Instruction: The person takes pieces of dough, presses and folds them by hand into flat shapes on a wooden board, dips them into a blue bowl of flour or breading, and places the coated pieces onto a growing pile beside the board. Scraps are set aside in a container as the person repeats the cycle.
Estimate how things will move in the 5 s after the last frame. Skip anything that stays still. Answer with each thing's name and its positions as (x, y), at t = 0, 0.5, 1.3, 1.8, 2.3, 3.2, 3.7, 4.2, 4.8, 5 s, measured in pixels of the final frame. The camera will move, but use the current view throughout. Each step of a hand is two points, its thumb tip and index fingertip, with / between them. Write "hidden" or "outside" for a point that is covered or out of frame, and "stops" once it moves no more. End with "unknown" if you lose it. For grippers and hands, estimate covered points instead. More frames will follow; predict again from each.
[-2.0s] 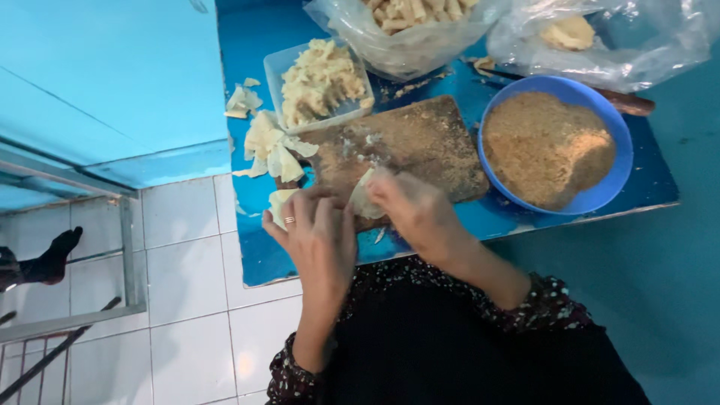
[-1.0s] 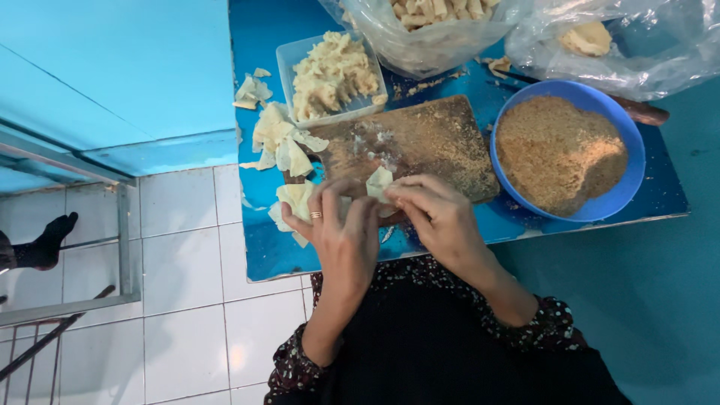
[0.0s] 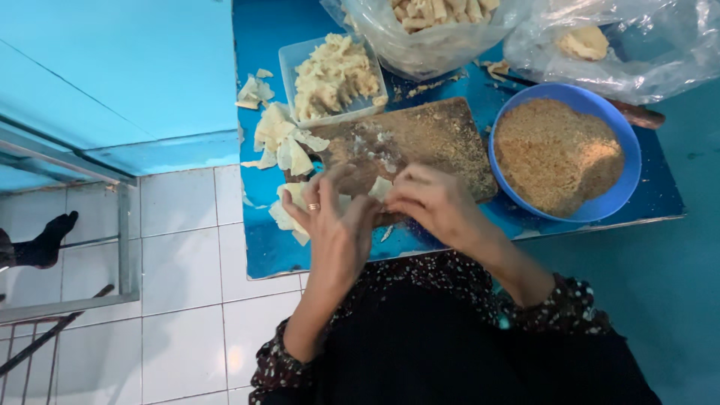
pale dough wrapper piece: (380, 190) (384, 186) (370, 173) (390, 197) hidden hidden hidden hidden hidden hidden
pale dough wrapper piece: hidden hidden (333, 209) (333, 209) (339, 210) (383, 197) (400, 188) (398, 185) (371, 190) (385, 188)
torn pale dough wrapper piece: hidden hidden hidden hidden hidden hidden hidden hidden (316, 191) (359, 209)
left hand: (374, 211)/(371, 206) (373, 200)/(369, 191) (323, 175)/(306, 145) (301, 205)/(287, 186) (327, 195)/(322, 191) (369, 200)/(357, 179) (384, 204)/(367, 172) (382, 204)/(374, 186) (301, 201)/(291, 180) (336, 215)/(335, 192)
right hand: (390, 209)/(390, 199) (389, 195)/(391, 181) (366, 152)/(379, 139) (391, 191)/(392, 179) outside (399, 183)/(399, 137) (415, 196)/(420, 170) (408, 211)/(424, 187) (374, 214)/(376, 185) (408, 191)/(405, 146)

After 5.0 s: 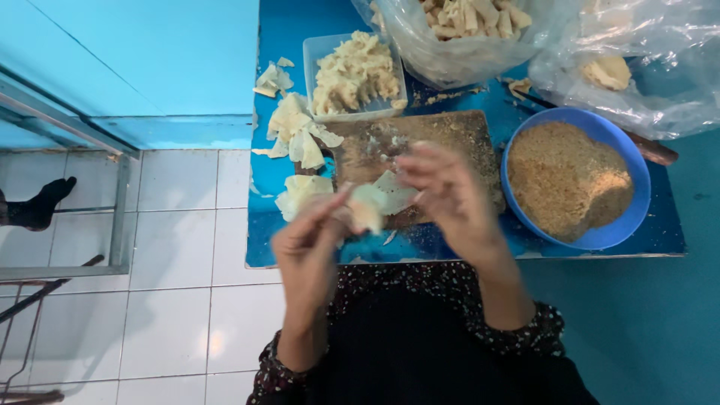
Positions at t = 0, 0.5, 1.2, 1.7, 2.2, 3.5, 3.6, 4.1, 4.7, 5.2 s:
left hand: (341, 213)/(344, 190) (374, 212)/(379, 199) (385, 227)/(391, 197) (385, 226)/(392, 196) (385, 229)/(395, 199) (361, 215)/(350, 211) (361, 215)/(351, 213) (374, 217)/(367, 217) (381, 212)/(379, 198) (373, 217)/(376, 208)
right hand: (417, 198)/(419, 154) (395, 201)/(398, 156) (394, 107)/(392, 95) (390, 106)/(390, 104) (421, 183)/(399, 165) (500, 180)/(514, 151) (455, 190)/(470, 158) (425, 212)/(426, 196) (408, 211)/(407, 197) (390, 242)/(397, 207)

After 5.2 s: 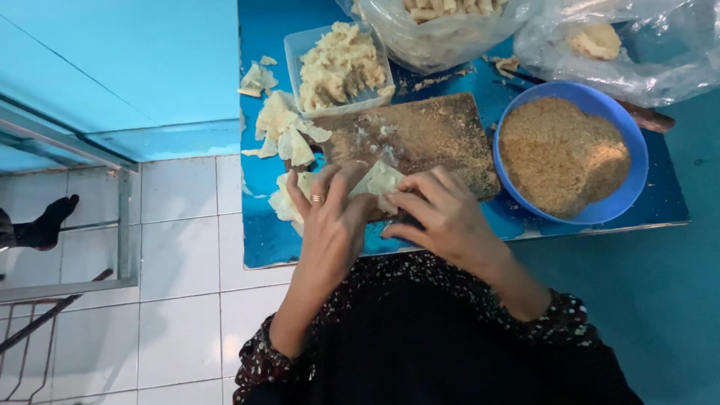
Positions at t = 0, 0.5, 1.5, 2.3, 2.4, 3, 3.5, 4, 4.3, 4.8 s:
pale dough wrapper piece: (380, 185) (381, 176) (382, 178) (385, 193) (377, 175) (412, 115) hidden hidden hidden hidden
pale dough wrapper piece: hidden hidden hidden hidden hidden (390, 179) (398, 181) (382, 188) (377, 193) (378, 193)
left hand: (369, 209)/(371, 199) (375, 192)/(366, 191) (380, 200)/(374, 192) (372, 190)/(372, 172) (370, 191)/(358, 168) (372, 186)/(360, 182) (385, 160)/(385, 147) (367, 186)/(359, 180) (350, 201)/(349, 192) (346, 206)/(347, 194)
right hand: (388, 232)/(392, 196) (388, 216)/(392, 193) (390, 192)/(394, 183) (391, 176)/(394, 166) (384, 159)/(391, 150) (422, 118)/(427, 108) (535, 130)/(526, 116) (520, 189)/(508, 171) (465, 172)/(476, 151) (403, 192)/(401, 177)

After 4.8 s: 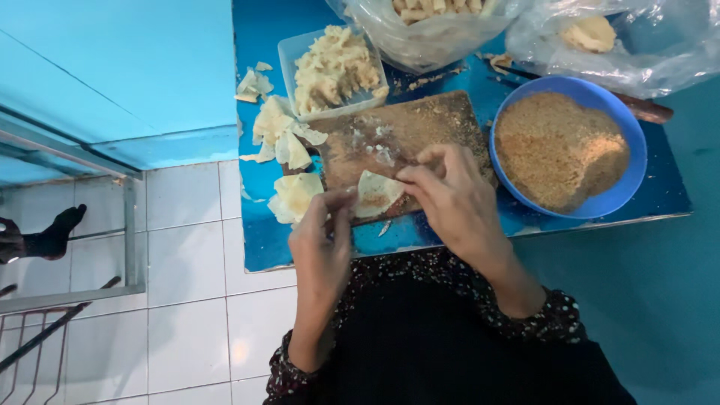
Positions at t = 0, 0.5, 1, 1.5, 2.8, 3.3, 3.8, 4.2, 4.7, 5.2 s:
pale dough wrapper piece: (377, 194) (373, 193) (370, 190) (368, 185) (374, 188) (365, 185) (380, 181) (388, 190) outside hidden
pale dough wrapper piece: hidden hidden hidden hidden hidden hidden (313, 193) (306, 195) (325, 192) (328, 187)
left hand: (346, 207)/(345, 195) (363, 200)/(357, 192) (362, 219)/(365, 205) (366, 210)/(363, 202) (367, 202)/(363, 192) (325, 205)/(333, 169) (304, 193)/(296, 180) (293, 187)/(285, 183) (307, 176)/(299, 170) (311, 196)/(305, 167)
right hand: (401, 192)/(399, 177) (395, 195)/(396, 180) (387, 204)/(383, 188) (381, 214)/(374, 191) (381, 204)/(385, 191) (373, 175)/(378, 167) (378, 163)/(386, 152) (393, 189)/(387, 172) (455, 19)/outside (337, 182)/(329, 163)

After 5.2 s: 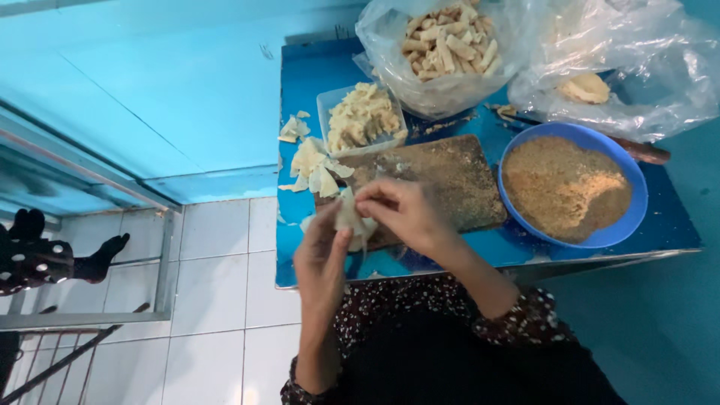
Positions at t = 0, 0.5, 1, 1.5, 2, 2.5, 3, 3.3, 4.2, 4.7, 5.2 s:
pale dough wrapper piece: (353, 218) (399, 197) (409, 215) (399, 206) (389, 225) (390, 223) (390, 226) (376, 222) (392, 218) (398, 216) (400, 215)
left hand: (338, 225)/(334, 200) (377, 239)/(376, 208) (382, 225)/(360, 190) (380, 208)/(387, 209) (356, 241)/(367, 222) (400, 256)/(399, 228) (381, 243)/(374, 226) (372, 237)/(370, 220) (411, 253)/(392, 229) (398, 247)/(385, 232) (376, 227)/(367, 224)
right hand: (361, 214)/(355, 197) (413, 190)/(394, 187) (414, 204)/(403, 176) (424, 212)/(413, 176) (427, 208)/(397, 194) (385, 146)/(390, 147) (401, 218)/(400, 196) (397, 231)/(389, 217) (416, 218)/(389, 192) (531, 205)/(516, 178) (502, 191)/(513, 167)

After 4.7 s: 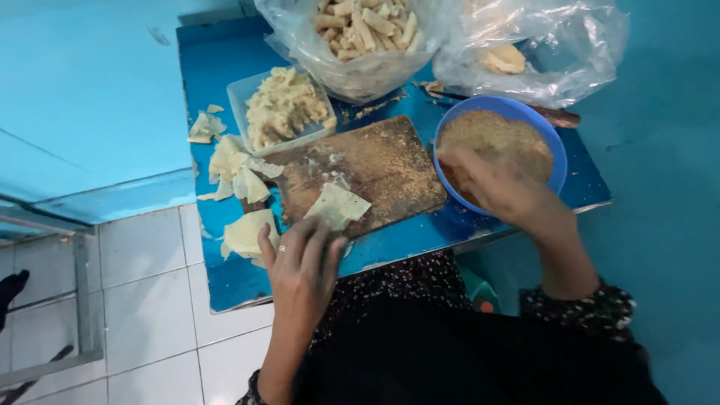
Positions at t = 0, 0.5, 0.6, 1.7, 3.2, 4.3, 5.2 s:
pale dough wrapper piece: (336, 207) (339, 206) (339, 206) (339, 202) (339, 202) (337, 151) hidden
pale dough wrapper piece: (248, 234) (248, 234) (248, 234) (248, 234) (248, 234) (255, 232) (281, 212)
left hand: (342, 240)/(325, 226) (315, 222)/(305, 220) (316, 222)/(306, 221) (332, 222)/(329, 211) (329, 217)/(323, 210) (243, 224)/(227, 219) (277, 204)/(267, 201)
right hand: (465, 178)/(448, 153) (436, 168)/(443, 142) (397, 182)/(402, 155) (355, 207)/(353, 197) (351, 212)/(352, 201) (353, 149)/(350, 145) (294, 210)/(290, 168)

